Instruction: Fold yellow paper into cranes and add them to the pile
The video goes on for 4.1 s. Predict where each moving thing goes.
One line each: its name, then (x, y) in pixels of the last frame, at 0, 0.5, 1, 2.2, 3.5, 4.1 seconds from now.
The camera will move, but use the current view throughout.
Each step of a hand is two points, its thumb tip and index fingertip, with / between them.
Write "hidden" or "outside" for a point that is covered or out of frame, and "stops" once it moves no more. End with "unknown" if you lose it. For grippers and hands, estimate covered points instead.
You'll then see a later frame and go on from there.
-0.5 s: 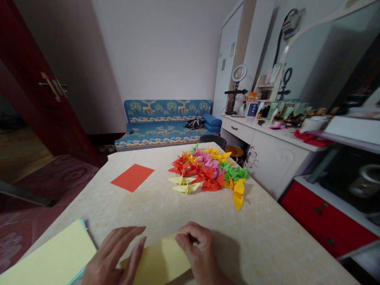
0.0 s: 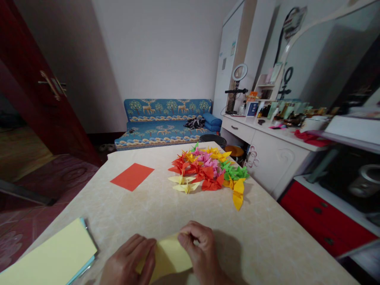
folded pale yellow paper: (165, 256) (175, 232) (161, 235) (161, 251) (154, 253) (157, 256)
right hand: (180, 235)/(182, 248) (197, 213)/(197, 223) (181, 229)/(179, 226) (178, 235)/(183, 250) (174, 248)/(178, 256) (174, 248)/(181, 257)

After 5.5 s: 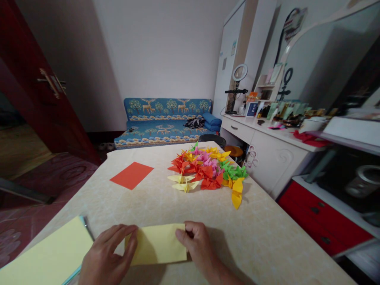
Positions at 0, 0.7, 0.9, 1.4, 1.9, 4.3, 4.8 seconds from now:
folded pale yellow paper: (156, 244) (157, 248) (156, 242) (157, 242) (163, 255) (153, 252) (155, 248)
left hand: (136, 235)/(138, 231) (148, 241)/(153, 237) (141, 238)/(143, 233) (134, 235)/(137, 222) (154, 246)/(162, 246) (141, 242)/(147, 229) (146, 242)/(150, 236)
right hand: (177, 232)/(183, 242) (173, 242)/(174, 250) (177, 236)/(181, 246) (177, 236)/(178, 245) (168, 249)/(168, 261) (173, 239)/(168, 244) (172, 242)/(166, 246)

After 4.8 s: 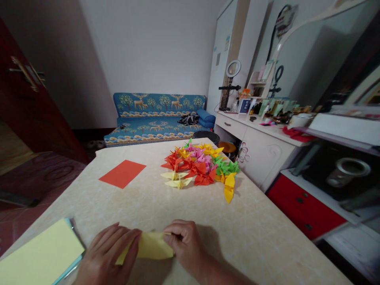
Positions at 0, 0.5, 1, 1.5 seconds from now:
folded pale yellow paper: (147, 245) (151, 237) (150, 234) (151, 237)
right hand: (164, 238)/(158, 243) (172, 229)/(169, 236) (174, 228)/(171, 235) (173, 225)/(170, 233)

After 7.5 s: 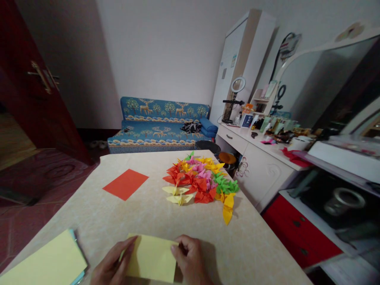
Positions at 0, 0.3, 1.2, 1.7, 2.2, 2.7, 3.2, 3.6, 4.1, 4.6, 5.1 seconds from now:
folded pale yellow paper: (151, 258) (156, 249) (150, 254) (148, 267) (151, 257) (157, 255) (158, 248) stops
left hand: (134, 249)/(136, 239) (133, 240)/(130, 226) (132, 240)/(136, 232) (136, 241)/(140, 237) (140, 248)/(156, 234) (149, 249)/(159, 243) (156, 253)/(161, 252) (154, 248)/(162, 243) (154, 247)/(160, 241) (149, 245)/(150, 247) (149, 245)/(151, 248)
right hand: (173, 246)/(173, 254) (174, 242)/(175, 241) (168, 259)/(169, 252) (173, 265)/(156, 259) (168, 270)/(151, 276) (162, 260)/(160, 261) (168, 239)/(169, 249) (166, 237)/(164, 244) (165, 238)/(167, 244) (167, 237)/(170, 242) (167, 237)/(172, 241)

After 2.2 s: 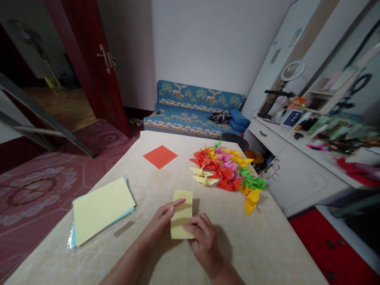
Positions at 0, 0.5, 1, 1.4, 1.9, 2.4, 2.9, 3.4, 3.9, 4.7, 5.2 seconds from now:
left hand: (175, 205)/(185, 201) (180, 209)/(186, 208) (186, 213)/(188, 215) (184, 209)/(189, 209) (184, 209)/(187, 206) (180, 206)/(180, 208) (180, 206)/(180, 209) (178, 205)/(177, 207) (178, 205)/(176, 208) (174, 208)/(178, 207) (174, 207)/(180, 207)
right hand: (194, 228)/(182, 227) (189, 221)/(187, 221) (195, 207)/(195, 215) (194, 205)/(191, 210) (192, 206)/(193, 211) (194, 206)/(195, 210) (195, 205)/(198, 210) (194, 205)/(199, 207) (194, 206)/(200, 201) (193, 211)/(189, 207) (194, 209)/(191, 206)

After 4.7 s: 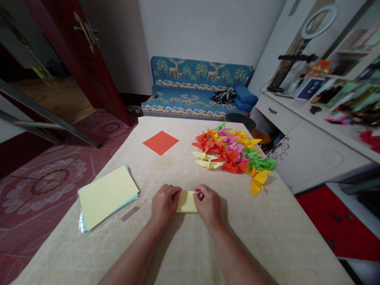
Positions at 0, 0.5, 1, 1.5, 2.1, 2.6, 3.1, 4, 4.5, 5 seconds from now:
folded pale yellow paper: (186, 201) (187, 201) (189, 204) (188, 206) (188, 202) (185, 201) (187, 203) (187, 194) (186, 197) (183, 192)
left hand: (178, 193)/(182, 192) (178, 192)/(184, 191) (186, 202)/(194, 201) (186, 209)/(193, 202) (187, 213)/(192, 206) (179, 211)/(187, 207) (171, 211)/(186, 207) (176, 212)/(183, 183) (171, 188)/(171, 181) (168, 187)/(170, 180)
right hand: (197, 195)/(193, 191) (198, 193)/(196, 190) (197, 194)/(189, 196) (193, 205)/(190, 199) (191, 211)/(192, 204) (185, 208)/(187, 210) (207, 210)/(210, 213) (169, 243)/(177, 203) (189, 218)/(181, 205) (186, 201)/(183, 202)

